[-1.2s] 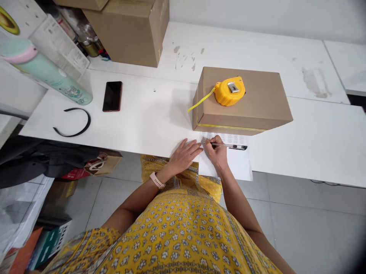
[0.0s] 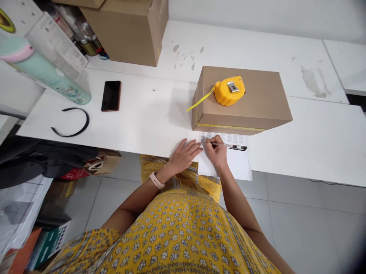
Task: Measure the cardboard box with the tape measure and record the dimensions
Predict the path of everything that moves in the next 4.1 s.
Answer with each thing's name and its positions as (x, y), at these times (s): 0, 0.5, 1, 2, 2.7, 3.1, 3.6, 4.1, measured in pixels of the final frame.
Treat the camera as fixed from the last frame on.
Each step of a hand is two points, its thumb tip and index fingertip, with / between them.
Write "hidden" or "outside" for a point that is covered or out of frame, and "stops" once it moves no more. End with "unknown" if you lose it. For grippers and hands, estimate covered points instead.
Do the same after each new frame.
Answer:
black and clear pen: (227, 145) (228, 145) (228, 144) (229, 145) (228, 145) (258, 158) (248, 138) (248, 138)
yellow tape measure: (229, 91) (229, 91) (229, 91) (229, 91) (229, 91) (229, 91) (229, 91) (236, 99)
left hand: (192, 158)/(201, 149) (192, 157)/(201, 149) (192, 158)/(201, 149) (192, 157)/(202, 150) (191, 158)/(201, 149) (190, 158)/(202, 150) (204, 131)/(206, 122) (250, 97)/(241, 80)
right hand: (206, 139)/(210, 146) (206, 139)/(211, 145) (206, 140)/(211, 145) (207, 140)/(212, 145) (207, 140)/(212, 145) (248, 142)/(247, 143) (262, 143)/(266, 134) (292, 137)/(285, 130)

